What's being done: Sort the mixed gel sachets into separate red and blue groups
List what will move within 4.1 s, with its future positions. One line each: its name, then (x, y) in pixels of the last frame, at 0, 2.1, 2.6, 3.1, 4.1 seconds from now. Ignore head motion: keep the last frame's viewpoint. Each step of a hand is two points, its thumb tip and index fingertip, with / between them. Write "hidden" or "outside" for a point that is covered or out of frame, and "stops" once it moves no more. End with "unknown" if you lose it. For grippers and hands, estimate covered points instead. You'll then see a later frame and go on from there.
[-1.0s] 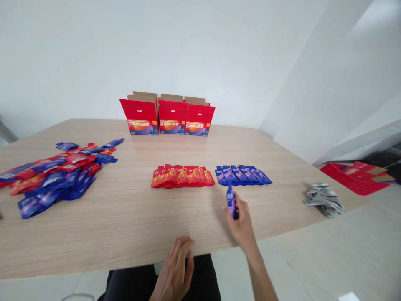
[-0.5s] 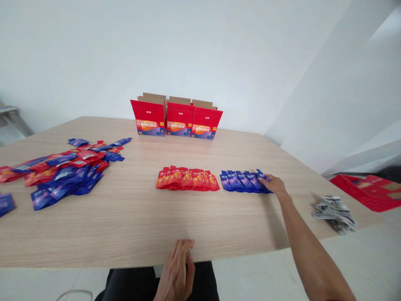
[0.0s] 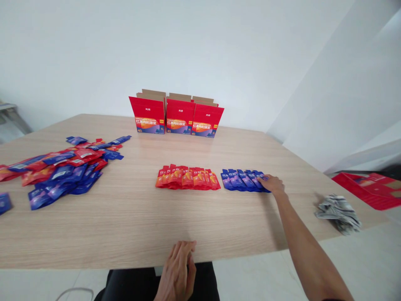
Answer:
blue gel sachet: (39, 198) (39, 196) (107, 211) (195, 231) (243, 173)
left hand: (188, 256)/(196, 246) (65, 168)/(48, 183) unknown
right hand: (257, 178)/(264, 177) (248, 182)/(244, 178) (216, 214)/(213, 206) (193, 249)/(197, 219) (237, 172)/(244, 170)

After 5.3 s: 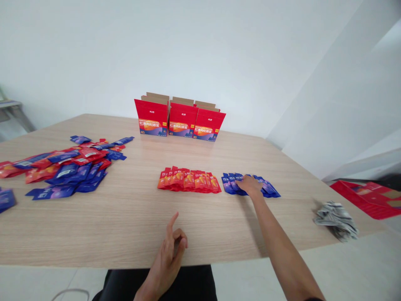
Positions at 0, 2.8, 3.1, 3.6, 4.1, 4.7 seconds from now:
blue gel sachet: (56, 192) (82, 204) (149, 243) (188, 242) (259, 186) (255, 181)
left hand: (182, 236)/(173, 213) (65, 177)/(64, 191) (144, 223)/(136, 218) (179, 231)/(176, 222) (173, 228)/(170, 217) (175, 230)/(174, 218)
right hand: (237, 180)/(243, 180) (230, 211)/(227, 203) (164, 263)/(176, 224) (183, 256)/(187, 225) (255, 191)/(258, 180) (253, 182)/(255, 179)

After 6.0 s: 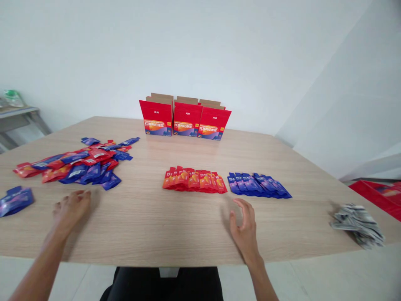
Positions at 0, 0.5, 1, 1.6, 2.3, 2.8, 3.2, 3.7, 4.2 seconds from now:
blue gel sachet: (111, 181) (112, 179) (149, 198) (203, 227) (267, 174) (259, 180) (261, 182) (261, 182) hidden
left hand: (90, 191)/(80, 193) (121, 180)/(93, 182) unknown
right hand: (234, 209)/(233, 200) (235, 215)/(235, 205) (227, 219)/(222, 214) (194, 238)/(208, 215) (263, 176)/(267, 172) (253, 180)/(260, 180) (254, 181)/(260, 183) (258, 179)/(262, 177) (202, 230)/(196, 224)

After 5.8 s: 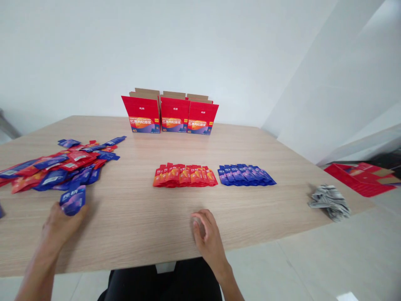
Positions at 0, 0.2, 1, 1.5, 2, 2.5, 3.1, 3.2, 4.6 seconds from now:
blue gel sachet: (73, 201) (137, 216) (207, 227) (246, 164) (241, 171) (240, 172) hidden hidden hidden
blue gel sachet: hidden hidden (82, 177) (82, 177) (82, 177) (82, 177) (82, 177) (82, 177) (124, 200)
left hand: (89, 202)/(66, 202) (145, 226)/(119, 210) (204, 254)/(200, 230) (183, 231)/(177, 213) (182, 231)/(176, 212) (182, 232)/(179, 214) (72, 184)/(59, 186) (75, 181)/(63, 184) (125, 219)/(117, 200)
right hand: (196, 221)/(191, 217) (189, 231)/(191, 213) (203, 237)/(210, 210) (244, 167)/(248, 163) (236, 173)/(242, 169) (236, 172)/(243, 168) (213, 199)/(213, 190) (212, 202)/(211, 193) (189, 225)/(183, 215)

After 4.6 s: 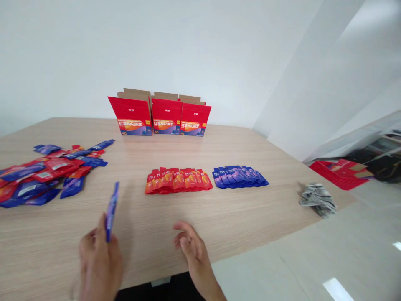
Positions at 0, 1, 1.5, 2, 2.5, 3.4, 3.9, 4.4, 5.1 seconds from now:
blue gel sachet: (112, 213) (203, 235) (258, 177) (249, 174) (247, 173) (228, 166) (226, 166) (227, 165) (234, 162)
left hand: (113, 234)/(103, 213) (203, 258)/(204, 242) (182, 239)/(178, 221) (172, 236)/(169, 217) (172, 240)/(171, 219) stops
right hand: (185, 237)/(178, 225) (201, 251)/(213, 217) (253, 181)/(254, 171) (244, 173)/(246, 170) (243, 173)/(246, 173) (228, 167)/(232, 165) (224, 168)/(228, 164) (225, 167)/(228, 164) (232, 175)/(237, 170)

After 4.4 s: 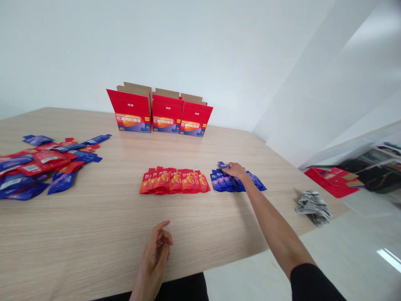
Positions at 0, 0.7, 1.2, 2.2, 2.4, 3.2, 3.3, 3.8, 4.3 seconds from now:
left hand: (165, 240)/(166, 222) (165, 241)/(166, 223) (166, 240)/(169, 225) (171, 242)/(177, 231) (176, 244)/(182, 237) (182, 246)/(187, 241) stops
right hand: (223, 169)/(227, 166) (230, 177)/(235, 173) (229, 176)/(233, 174) (230, 178)/(233, 175) (232, 179)/(234, 175) (241, 192)/(244, 196) (242, 192)/(244, 195) (242, 191)/(244, 194) (235, 191)/(240, 197)

